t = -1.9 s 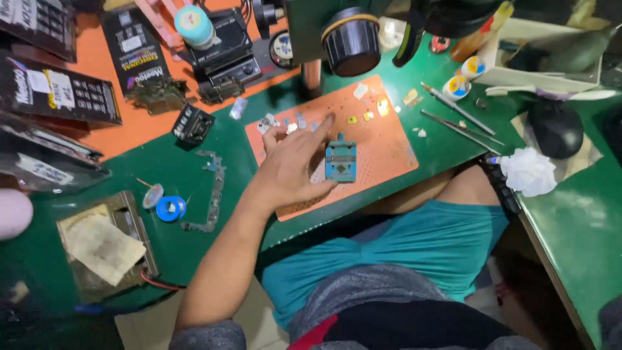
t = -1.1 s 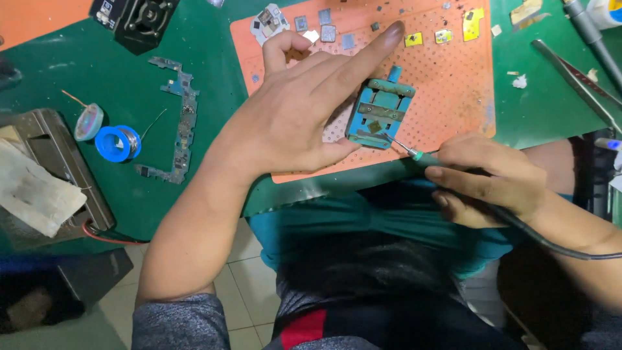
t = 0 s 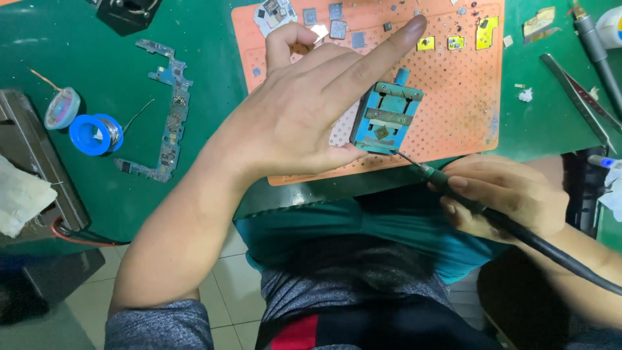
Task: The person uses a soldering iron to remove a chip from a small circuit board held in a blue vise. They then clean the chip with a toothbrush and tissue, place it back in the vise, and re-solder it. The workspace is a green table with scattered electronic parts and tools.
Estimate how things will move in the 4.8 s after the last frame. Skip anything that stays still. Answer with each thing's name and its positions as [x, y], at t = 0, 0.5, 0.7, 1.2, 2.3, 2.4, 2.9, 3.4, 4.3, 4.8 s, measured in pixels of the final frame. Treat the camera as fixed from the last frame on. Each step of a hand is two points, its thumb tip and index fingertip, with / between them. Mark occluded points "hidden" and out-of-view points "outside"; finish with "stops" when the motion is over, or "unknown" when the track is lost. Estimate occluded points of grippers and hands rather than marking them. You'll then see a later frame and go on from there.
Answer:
black and green soldering iron: [471, 201] [463, 188] [462, 187] [461, 186] [459, 186] [460, 185] [455, 189] [458, 194] [488, 189] [485, 184]
left hand: [355, 137]/[408, 34] [365, 133]/[411, 45] [362, 132]/[412, 44] [362, 130]/[413, 45] [398, 149]/[418, 47] [402, 153]/[420, 50] [399, 153]/[419, 47] [402, 156]/[417, 46] [404, 172]/[407, 32] [399, 173]/[408, 34]
right hand: [444, 205]/[450, 180] [442, 192]/[450, 172] [443, 193]/[449, 171] [443, 184]/[452, 165] [439, 181]/[452, 161] [441, 180]/[453, 164] [436, 187]/[445, 166] [437, 196]/[442, 176] [459, 194]/[452, 173] [453, 184]/[455, 158]

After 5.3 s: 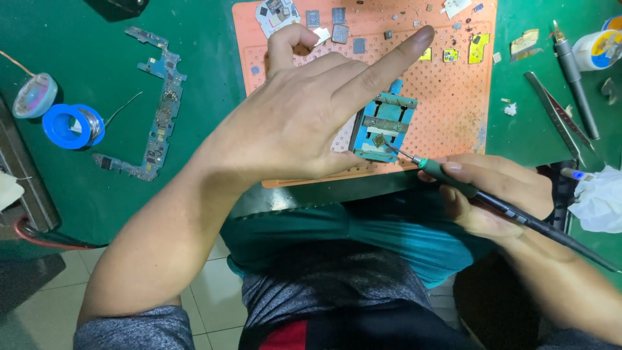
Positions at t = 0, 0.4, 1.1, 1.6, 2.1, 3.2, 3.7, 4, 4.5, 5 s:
black and green soldering iron: [470, 191] [468, 193] [465, 196] [466, 195] [466, 195] [462, 204] [460, 199] [463, 194] [465, 187] [464, 188]
left hand: [403, 177]/[416, 41] [401, 176]/[419, 37] [405, 174]/[418, 39] [407, 176]/[421, 40] [405, 175]/[420, 40] [403, 171]/[419, 40] [393, 156]/[418, 53] [390, 164]/[413, 40] [400, 166]/[410, 37] [400, 161]/[413, 37]
right hand: [442, 193]/[445, 168] [444, 201]/[448, 166] [440, 194]/[446, 171] [441, 193]/[445, 173] [441, 194]/[448, 173] [438, 199]/[434, 192] [437, 193]/[437, 191] [437, 197]/[432, 196] [436, 187]/[432, 190] [438, 190]/[432, 205]

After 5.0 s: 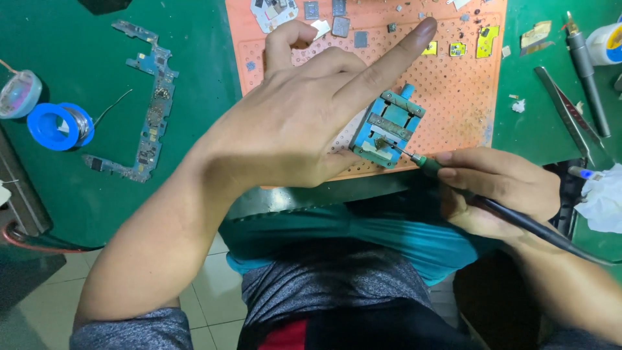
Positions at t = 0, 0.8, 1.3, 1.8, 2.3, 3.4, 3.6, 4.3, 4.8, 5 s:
black and green soldering iron: [469, 192] [469, 199] [482, 198] [480, 196] [472, 203] [472, 200] [473, 198] [481, 194] stops
left hand: [403, 165]/[420, 33] [392, 164]/[412, 36] [400, 170]/[419, 31] [411, 176]/[423, 33] [407, 177]/[425, 34] [406, 178]/[423, 36] [411, 179]/[427, 37] stops
right hand: [442, 192]/[436, 208] [440, 195]/[433, 194] [454, 198]/[462, 171] [453, 200]/[456, 168] [440, 203]/[445, 175] [438, 200]/[447, 171] [441, 199]/[448, 166] [455, 198]/[455, 165] [448, 200]/[451, 167] [447, 199]/[452, 169]

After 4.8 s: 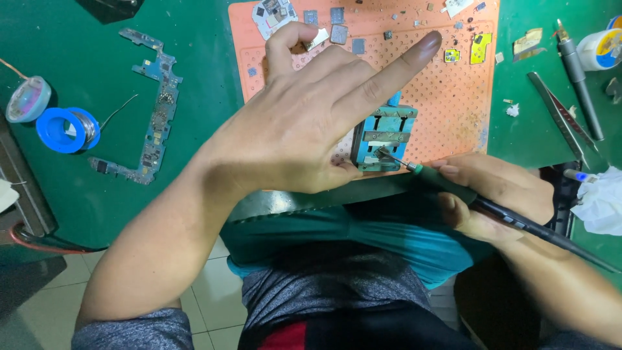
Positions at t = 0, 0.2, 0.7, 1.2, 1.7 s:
black and green soldering iron: [472, 198] [473, 198] [470, 204] [476, 199] [484, 204]
left hand: [408, 183]/[422, 44] [408, 180]/[423, 44] [404, 175]/[420, 45] [408, 179]/[420, 45] [400, 165]/[415, 40]
right hand: [444, 201]/[446, 168] [443, 200]/[448, 170] [438, 203]/[444, 179] [446, 203]/[451, 173] [454, 203]/[461, 178]

